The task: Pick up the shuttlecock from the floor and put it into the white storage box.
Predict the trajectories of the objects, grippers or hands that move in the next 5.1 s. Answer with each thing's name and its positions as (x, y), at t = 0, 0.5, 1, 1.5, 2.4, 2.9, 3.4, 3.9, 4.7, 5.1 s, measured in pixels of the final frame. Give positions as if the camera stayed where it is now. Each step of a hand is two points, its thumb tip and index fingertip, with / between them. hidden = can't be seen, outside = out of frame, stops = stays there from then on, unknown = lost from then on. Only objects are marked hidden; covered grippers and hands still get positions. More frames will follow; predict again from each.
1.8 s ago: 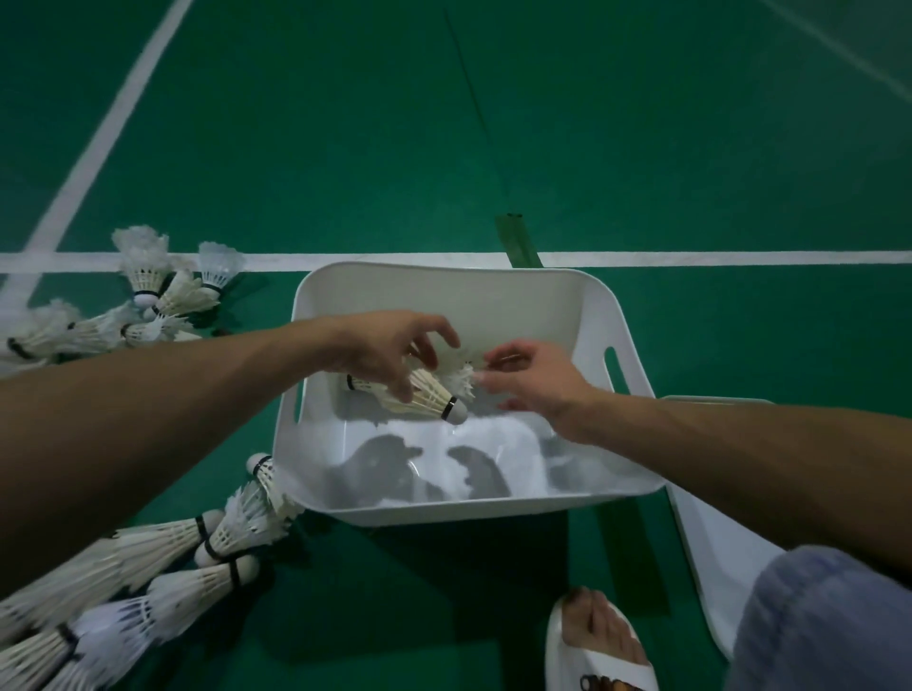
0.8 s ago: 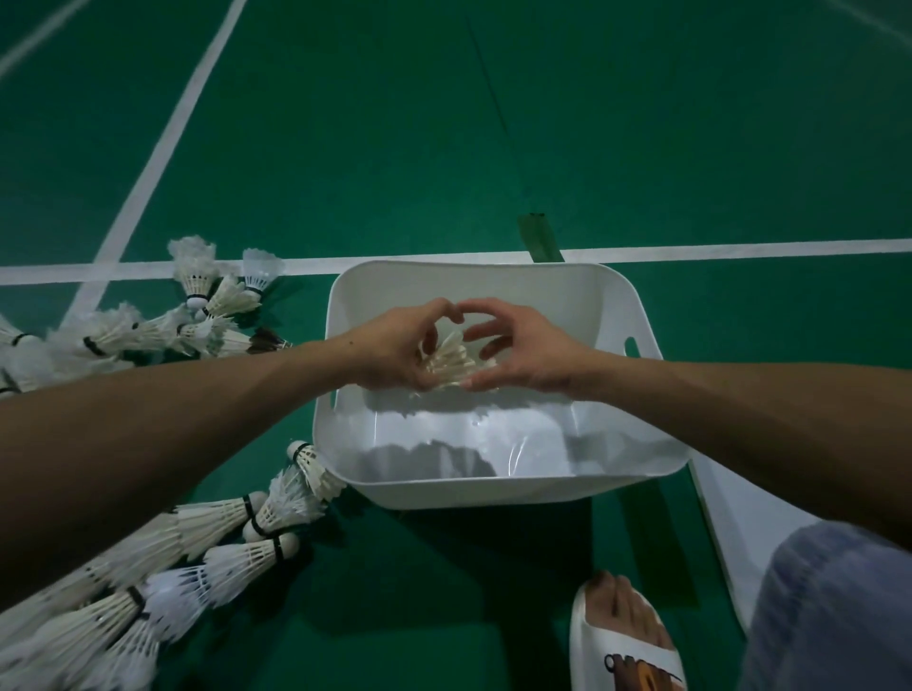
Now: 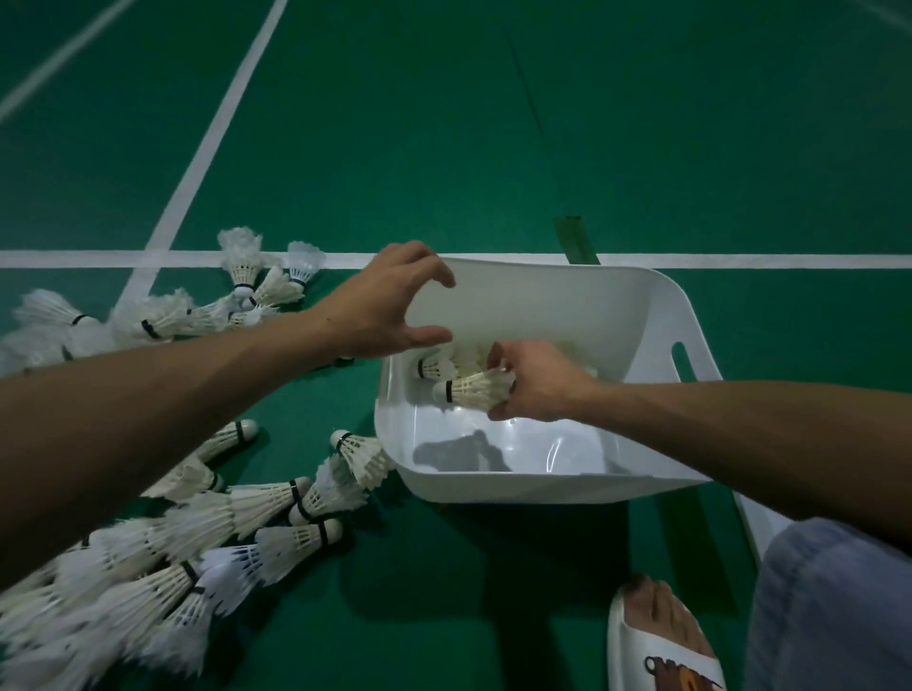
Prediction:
white feather shuttlecock: (475, 389) (441, 427) stops
white feather shuttlecock: (362, 456) (362, 456) (362, 456) (362, 456) (336, 447) (327, 427) (331, 418) (277, 383) (354, 277) (515, 348)
white feather shuttlecock: (331, 489) (331, 489) (331, 489) (331, 489) (331, 489) (331, 489) (298, 493) (245, 387) (226, 243) (388, 247)
white feather shuttlecock: (268, 503) (268, 503) (268, 503) (268, 503) (268, 503) (268, 503) (249, 475) (229, 445) (266, 325) (404, 323)
left hand: (452, 333)/(451, 283) (379, 354)/(373, 308) (319, 447)/(320, 396) (255, 485)/(257, 427) (262, 497)/(352, 462) (232, 505)/(319, 461) (246, 502)/(291, 495) (212, 457)/(237, 399) (232, 345)/(228, 259) (366, 347)/(385, 254)
right hand: (487, 415)/(486, 367) (451, 452)/(458, 403) (423, 410)/(446, 386) (257, 485)/(265, 426) (330, 481)/(344, 433) (305, 461)/(331, 407) (324, 457)/(335, 403) (280, 408)/(293, 365) (370, 316)/(382, 244) (535, 378)/(533, 320)

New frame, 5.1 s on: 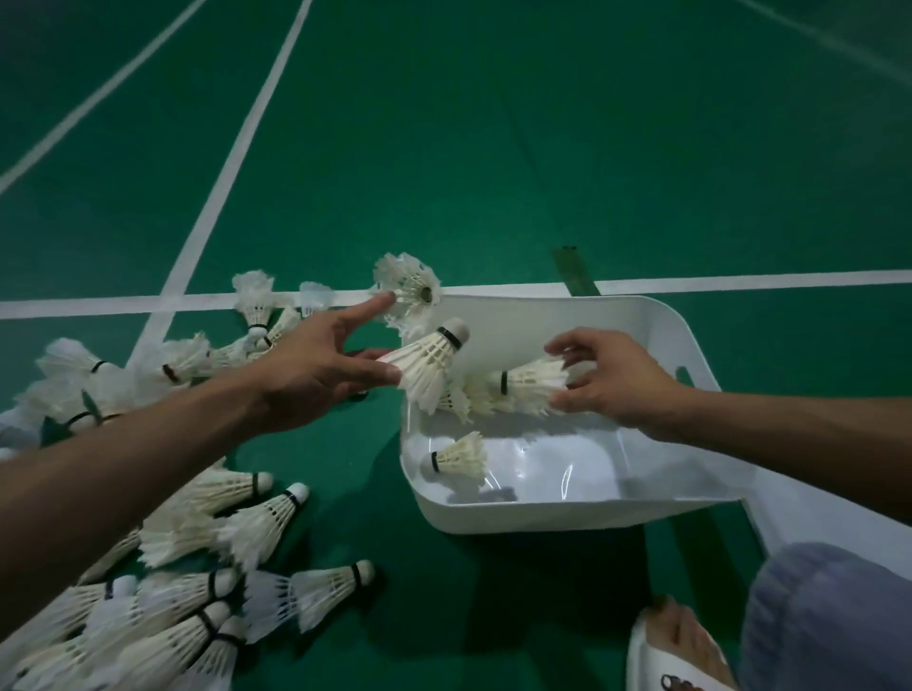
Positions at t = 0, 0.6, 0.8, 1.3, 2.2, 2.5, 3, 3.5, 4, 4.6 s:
white feather shuttlecock: (530, 379) (487, 452) stops
white feather shuttlecock: (409, 291) (438, 289) (440, 291) (464, 296) (484, 305) (489, 306) (493, 307) (500, 316) (529, 370) (569, 421)
white feather shuttlecock: (428, 360) (453, 354) (454, 356) (479, 364) (552, 428) (525, 468) (516, 457) (505, 451) stops
left hand: (395, 386)/(406, 297) (420, 374)/(436, 299) (421, 373)/(435, 301) (452, 377)/(457, 302) (482, 363)/(469, 304) (483, 368)/(471, 306) (486, 367)/(476, 309) (490, 367)/(485, 313) (514, 390)/(513, 354) (510, 417)/(512, 394)
right hand: (550, 406)/(544, 351) (506, 471)/(498, 430) (494, 471)/(491, 430) (509, 432)/(520, 403) (561, 452)/(551, 409) (528, 485)/(528, 448) (524, 467)/(533, 436) (521, 460)/(526, 439) (543, 431)/(557, 389) (570, 438)/(556, 395)

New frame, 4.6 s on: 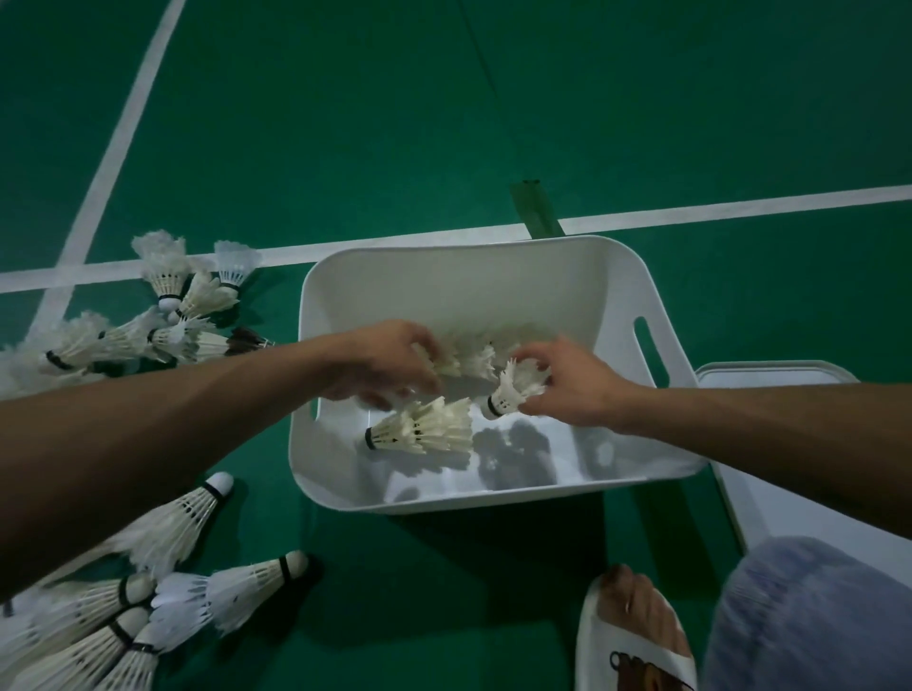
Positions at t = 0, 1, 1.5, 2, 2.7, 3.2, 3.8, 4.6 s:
white feather shuttlecock: (513, 388) (467, 412) (466, 402) (456, 431) hidden hidden hidden hidden
white feather shuttlecock: (178, 523) (178, 523) (178, 523) (178, 523) (178, 523) (159, 533) (206, 479) (218, 431)
white feather shuttlecock: hidden hidden hidden hidden (60, 551) (93, 539) (133, 525) (135, 443)
white feather shuttlecock: hidden hidden hidden hidden (103, 494) (87, 506) (135, 489) (94, 479)
left hand: (442, 390)/(448, 361) (430, 463)/(444, 394) (433, 438)/(439, 369) (348, 370)/(339, 290) (95, 505)/(90, 449) (92, 528)/(106, 467) (154, 535)/(155, 451) (108, 504)/(128, 424)
right hand: (517, 406)/(503, 357) (471, 435)/(474, 389) (471, 432)/(489, 397) (374, 368)/(381, 308) (113, 536)/(115, 484) (141, 576)/(111, 519) (186, 519)/(155, 469) (222, 418)/(168, 402)

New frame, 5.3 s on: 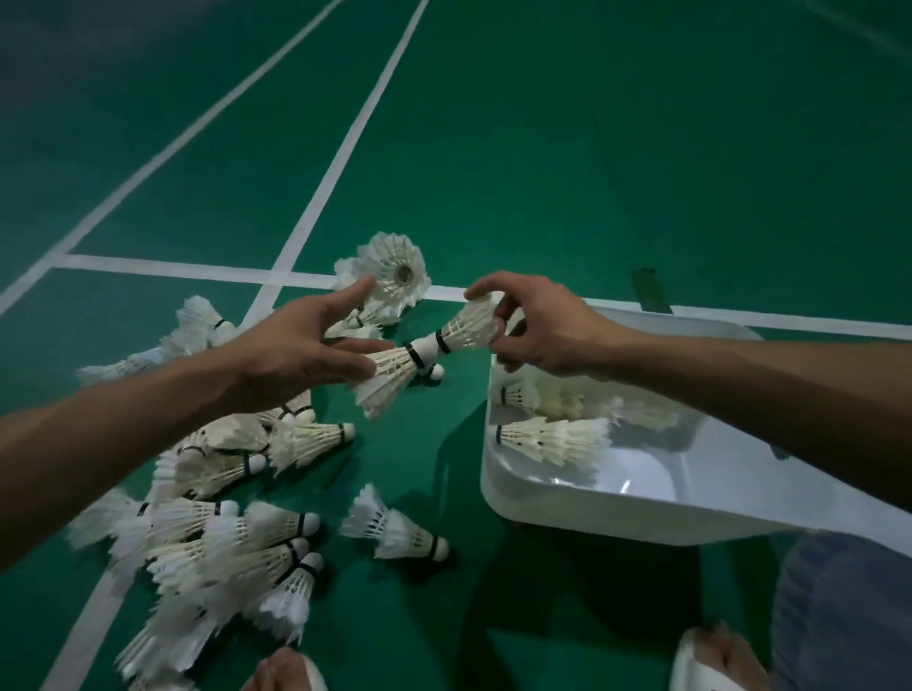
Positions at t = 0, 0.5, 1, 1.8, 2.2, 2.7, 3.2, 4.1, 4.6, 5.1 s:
white feather shuttlecock: (467, 326) (625, 384) (647, 430) (615, 435) (627, 440) (627, 440) (627, 440) hidden hidden hidden
white feather shuttlecock: (392, 271) (587, 302) (613, 315) (611, 325) (626, 346) (636, 354) (607, 347) (595, 358) (603, 360) (636, 387)
white feather shuttlecock: (393, 373) (552, 399) (579, 391) (577, 395) (591, 412) (622, 422) (652, 416) (637, 447) (630, 442) (637, 448)
left hand: (368, 378)/(377, 281) (544, 391)/(560, 307) (564, 398)/(586, 320) (564, 400)/(588, 327) (578, 416)/(600, 345) (612, 424)/(600, 366) (590, 386)/(577, 352) (572, 391)/(565, 362) (578, 390)/(577, 359) (617, 400)/(612, 380)
right hand: (492, 344)/(466, 298) (641, 403)/(635, 357) (672, 442)/(663, 403) (626, 459)/(622, 425) (646, 445)/(659, 420) (613, 449)/(619, 403) (646, 445)/(629, 385) (645, 444)/(651, 428) (642, 444)/(653, 423) (659, 424)/(680, 399)

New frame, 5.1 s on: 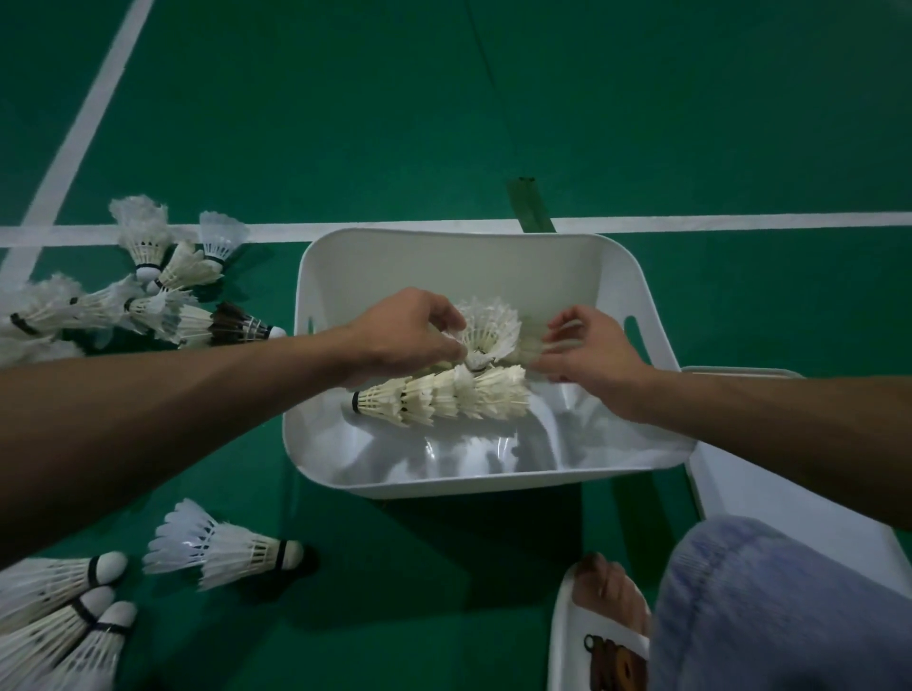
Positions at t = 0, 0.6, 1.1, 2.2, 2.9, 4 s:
white feather shuttlecock: (486, 332) (551, 349) (553, 357) (542, 388) (521, 391) (521, 401)
left hand: (468, 349)/(466, 324) (478, 402)/(503, 348) (461, 386)/(547, 387) (485, 425)/(477, 364) (471, 430)/(481, 367) (380, 373)/(361, 274)
right hand: (525, 365)/(547, 333) (550, 376)/(546, 309) (556, 374)/(540, 316) (539, 411)/(547, 373) (528, 409)/(529, 378) (399, 386)/(405, 319)

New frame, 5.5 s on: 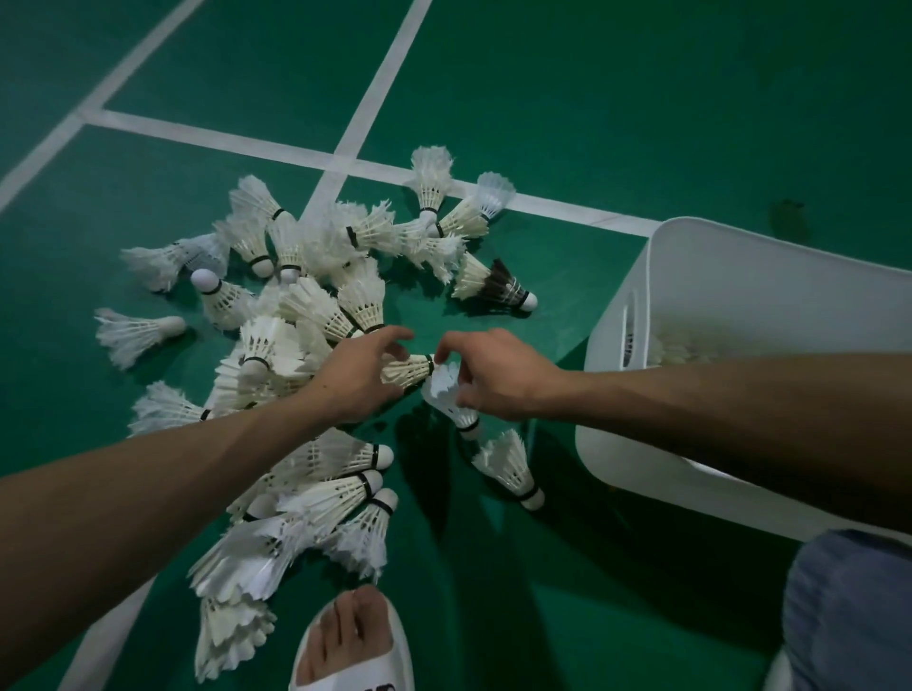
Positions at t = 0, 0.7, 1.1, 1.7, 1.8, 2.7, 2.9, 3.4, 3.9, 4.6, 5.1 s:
white feather shuttlecock: (405, 372) (494, 289) (706, 211) (782, 455) (781, 459) (717, 430) (714, 429) (712, 419) (715, 417) (713, 426) (766, 403)
bluish-white plastic shuttlecock: (450, 398) (582, 294) (821, 286) (904, 385) (899, 377) (898, 386) (893, 397) (900, 381) (879, 409) (833, 422) (843, 460)
left hand: (404, 392)/(410, 328) (483, 324)/(489, 212) (686, 254)/(702, 115) (781, 430)/(867, 385) (790, 432)/(870, 398) (761, 415)/(819, 421) (763, 417)/(817, 421) (759, 410)/(816, 408) (759, 403)/(814, 397) (745, 408)/(817, 390) (750, 394)/(813, 339)
right hand: (454, 390)/(434, 358) (584, 267)/(560, 232) (832, 261)/(837, 226) (900, 382)/(909, 351) (890, 387)/(904, 346) outside/(910, 344) outside/(904, 350) outside/(911, 336) (890, 419)/(884, 361) (824, 438)/(808, 418) (851, 431)/(864, 378)

